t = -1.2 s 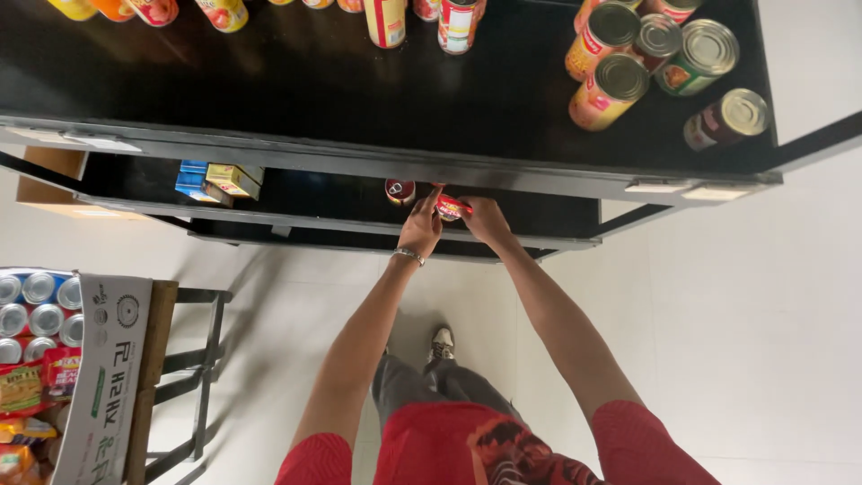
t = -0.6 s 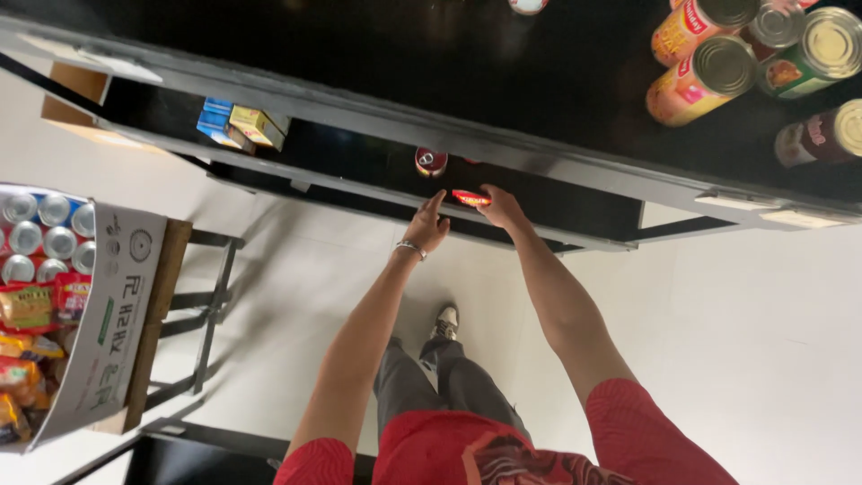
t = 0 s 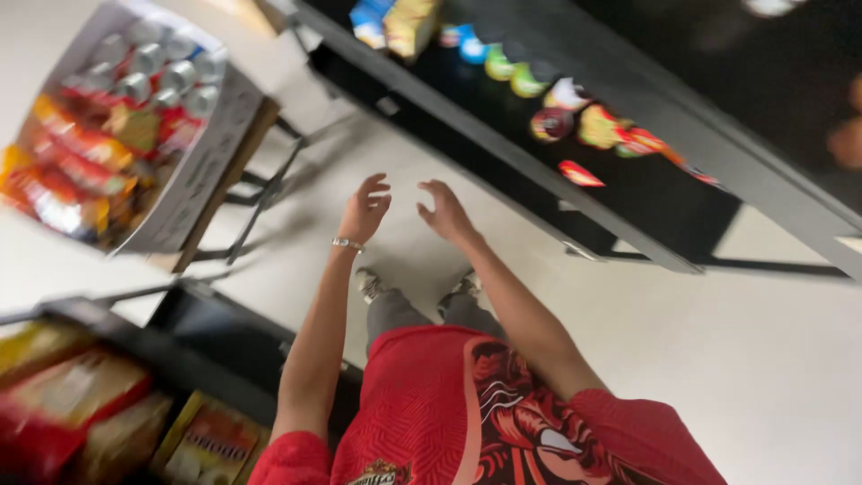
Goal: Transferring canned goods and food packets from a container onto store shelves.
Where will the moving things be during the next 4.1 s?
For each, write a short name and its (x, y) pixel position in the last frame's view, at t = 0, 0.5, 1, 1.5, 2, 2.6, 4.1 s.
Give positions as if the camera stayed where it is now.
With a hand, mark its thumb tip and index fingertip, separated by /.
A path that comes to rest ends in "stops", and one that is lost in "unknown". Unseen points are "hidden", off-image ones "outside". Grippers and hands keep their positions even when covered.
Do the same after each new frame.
small red food packet: (175, 132) (175, 132) (156, 159) (162, 149) (179, 127) (313, 220) (605, 174)
left hand: (387, 199)/(383, 175) (194, 205)/(181, 189) (108, 182)/(100, 168) (100, 146)/(97, 133) (170, 125)/(175, 119) (304, 216)/(319, 205) (552, 191)/(563, 171)
right hand: (420, 202)/(422, 181) (237, 198)/(232, 182) (186, 160)/(188, 145) (192, 146)/(190, 130) (173, 119)/(180, 113) (316, 233)/(327, 218) (612, 177)/(619, 175)

